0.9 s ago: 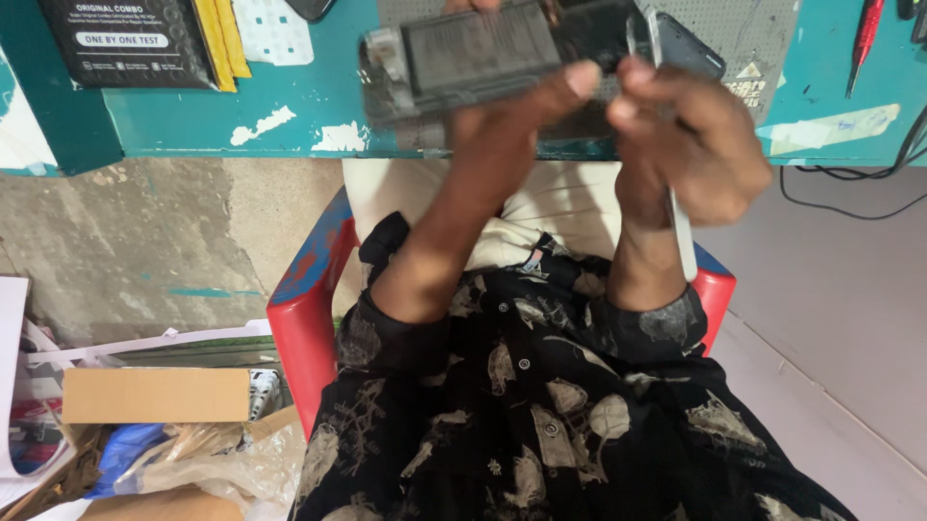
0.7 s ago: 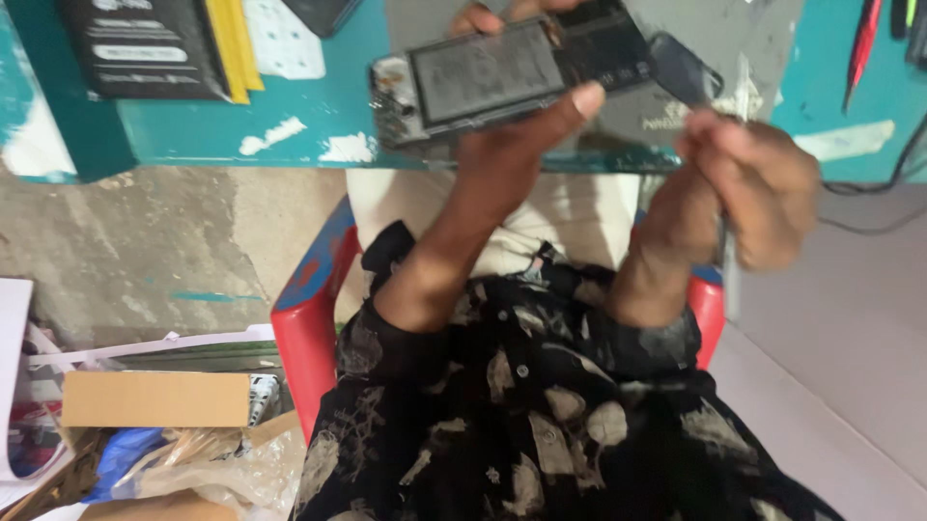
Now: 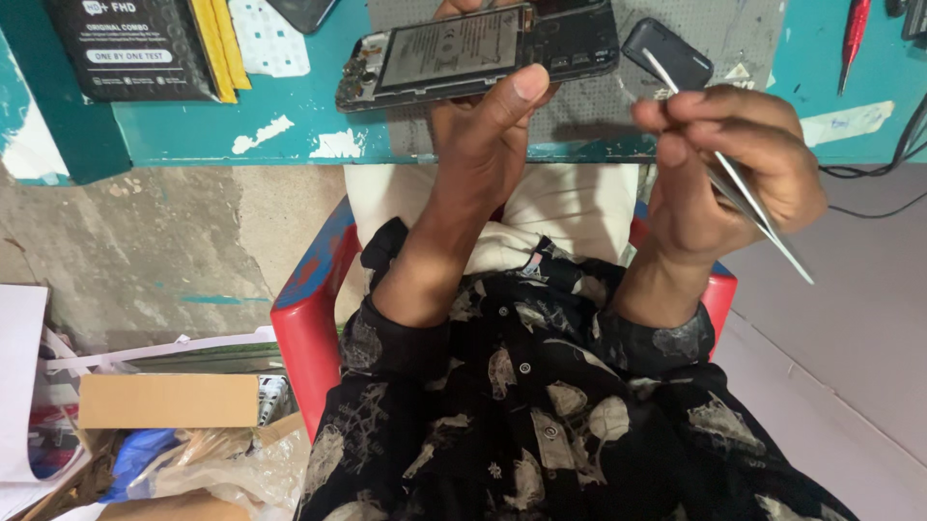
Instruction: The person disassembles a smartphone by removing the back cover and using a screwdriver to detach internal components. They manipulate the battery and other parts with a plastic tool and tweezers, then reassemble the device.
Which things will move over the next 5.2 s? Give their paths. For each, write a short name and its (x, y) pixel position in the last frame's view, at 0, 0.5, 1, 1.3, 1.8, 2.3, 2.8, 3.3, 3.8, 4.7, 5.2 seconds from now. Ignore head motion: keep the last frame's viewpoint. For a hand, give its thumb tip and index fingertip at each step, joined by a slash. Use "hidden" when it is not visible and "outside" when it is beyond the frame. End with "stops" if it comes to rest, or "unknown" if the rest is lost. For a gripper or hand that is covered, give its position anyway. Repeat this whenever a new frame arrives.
opened smartphone with exposed battery: (478, 52) (480, 54) (480, 47) (480, 45) (488, 48) (486, 53) (495, 48) (501, 57) (495, 49) (492, 43) (490, 62)
metal tweezers: (724, 171) (736, 167) (796, 126) (734, 184) (687, 189) (769, 161) (797, 94) (807, 92) (712, 195) (695, 195) (658, 222)
left hand: (531, 82)/(489, 13) (534, 89)/(506, 30) (548, 96)/(533, 44) (539, 82)/(506, 21) (546, 84)/(511, 20) (556, 101)/(512, 26) (568, 101)/(521, 20) (579, 110)/(522, 23) (554, 96)/(517, 14) (537, 82)/(516, 12) (511, 109)/(513, 17)
right hand: (672, 131)/(705, 126) (679, 126)/(694, 117) (719, 92)/(712, 93) (662, 117)/(666, 136) (677, 168)/(660, 162) (708, 121)/(696, 115) (740, 61)/(725, 58) (739, 59)/(737, 64) (688, 147)/(668, 166) (670, 188)/(647, 174) (622, 222)/(614, 211)

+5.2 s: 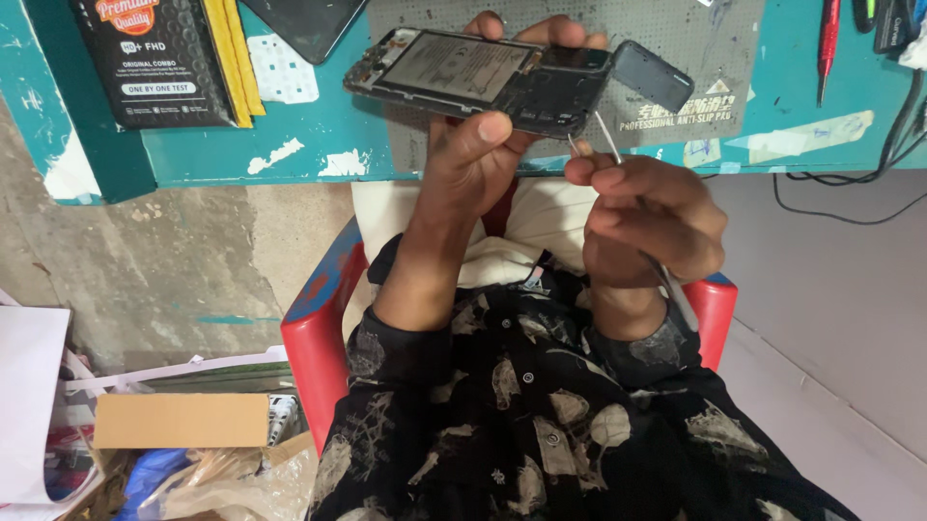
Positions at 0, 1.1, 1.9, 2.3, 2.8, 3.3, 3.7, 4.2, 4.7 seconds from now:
opened smartphone with exposed battery: (479, 80) (535, 79) (513, 65) (512, 66) (509, 66) (512, 62) (511, 61) stops
metal tweezers: (642, 224) (697, 241) (677, 217) (733, 199) (732, 196) (782, 159) (760, 183) (761, 166) (715, 178)
left hand: (500, 123)/(500, 39) (577, 153)/(566, 47) (582, 121)/(543, 37) (583, 128)/(544, 31) (560, 113)/(537, 32) (581, 85)/(545, 42) (575, 82)/(548, 43) (592, 64)/(585, 48) (589, 63)/(582, 38)
right hand: (607, 225)/(601, 215) (660, 206)/(653, 214) (620, 188)/(632, 194) (695, 170)/(684, 169) (703, 186)/(696, 169) (708, 138)/(712, 128) (678, 162)/(688, 161) (679, 117)/(689, 136) (676, 132)/(672, 153)

